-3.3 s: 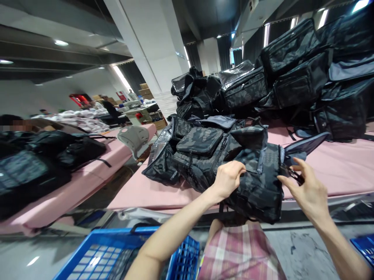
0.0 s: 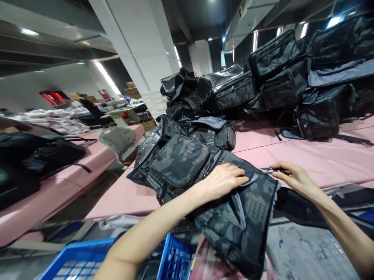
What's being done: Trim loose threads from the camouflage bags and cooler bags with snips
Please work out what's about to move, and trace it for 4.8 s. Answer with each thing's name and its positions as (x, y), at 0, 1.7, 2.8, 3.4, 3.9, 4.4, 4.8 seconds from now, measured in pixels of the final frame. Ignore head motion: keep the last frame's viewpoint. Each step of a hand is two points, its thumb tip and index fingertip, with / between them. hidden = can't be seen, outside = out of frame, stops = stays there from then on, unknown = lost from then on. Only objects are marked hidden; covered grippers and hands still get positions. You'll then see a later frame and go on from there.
camouflage bag with gray lining: (213, 194) (223, 155) (207, 175) (235, 201) (203, 196) (212, 221) (223, 222)
black thread snips: (275, 170) hidden hidden (297, 140) (297, 145) (297, 177) (297, 198)
left hand: (240, 183)/(248, 180) (179, 133)/(182, 132) (163, 185)/(166, 184) unknown
right hand: (272, 173)/(269, 170) (215, 144)/(213, 141) unknown

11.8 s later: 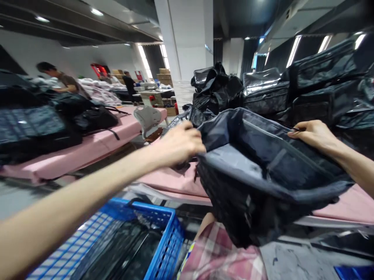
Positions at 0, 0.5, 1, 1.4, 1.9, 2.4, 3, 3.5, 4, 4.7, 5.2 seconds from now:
camouflage bag with gray lining: (266, 175) (257, 171) (242, 174) (238, 171) (237, 189) (239, 167) (245, 170) stops
black thread snips: (296, 130) (291, 151) (267, 147) (240, 151) (244, 162) (249, 136) (251, 139) (243, 142) (243, 144) (255, 143) (255, 145)
left hand: (198, 146)/(202, 152) (268, 233)/(263, 229) (185, 135)/(187, 138) (199, 144)/(204, 142) (218, 156)/(220, 156) (223, 136)/(221, 139) (232, 147)/(234, 150) (231, 146)/(235, 150) (230, 147)/(234, 151) (242, 151)/(241, 149) (242, 145)/(240, 149)
right hand: (289, 133)/(291, 135) (286, 153)/(278, 149) (262, 148)/(262, 150) (233, 156)/(241, 159) (240, 161)/(247, 165) (247, 136)/(244, 136) (251, 145)/(251, 137) (245, 140)/(243, 139) (244, 142)/(242, 142) (259, 143)/(258, 139) (259, 146)/(258, 143)

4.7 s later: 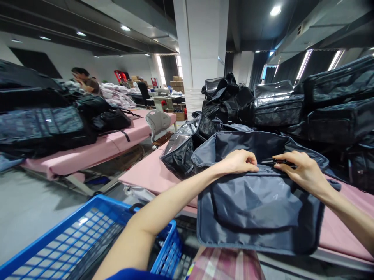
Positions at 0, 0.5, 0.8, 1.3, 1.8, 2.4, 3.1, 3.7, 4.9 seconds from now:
black thread snips: (271, 162) (271, 165) (271, 165) (270, 166) (275, 167) (268, 168) (270, 166) (277, 188) (285, 216)
left hand: (257, 171)/(255, 167) (256, 164)/(254, 167) (259, 168)/(255, 166) (257, 166)/(255, 170) (259, 162)/(256, 169) (259, 169)/(250, 173) (255, 168)/(252, 171) (241, 166)/(242, 170) (234, 204)/(233, 203)
right hand: (277, 163)/(275, 158) (277, 167)/(274, 163) (277, 166)/(274, 163) (276, 167)/(273, 163) (279, 168)/(276, 165) (273, 169)/(270, 166) (274, 166)/(271, 164) (285, 186)/(280, 179) (297, 206)/(281, 201)

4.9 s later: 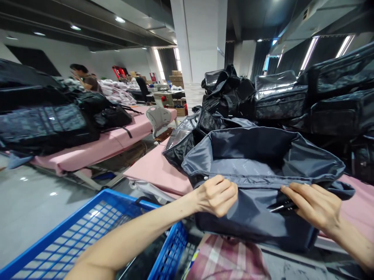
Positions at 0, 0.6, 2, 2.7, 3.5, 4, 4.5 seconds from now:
camouflage bag with gray lining: (263, 187) (260, 190) (262, 193) (258, 187) (256, 184) (263, 177) (257, 174)
black thread snips: (283, 206) (272, 175) (251, 177) (290, 155) (332, 204) (321, 107) (281, 86)
left hand: (233, 195)/(232, 194) (229, 170)/(231, 174) (230, 171)/(232, 175) (209, 195)/(225, 192) (217, 179)/(226, 173) (227, 112)/(222, 112) (223, 114)/(223, 114)
right hand: (295, 197)/(280, 191) (272, 176)/(274, 167) (255, 177)/(255, 174) (291, 151)/(291, 150) (319, 201)/(316, 203) (320, 110)/(319, 101) (278, 84)/(278, 83)

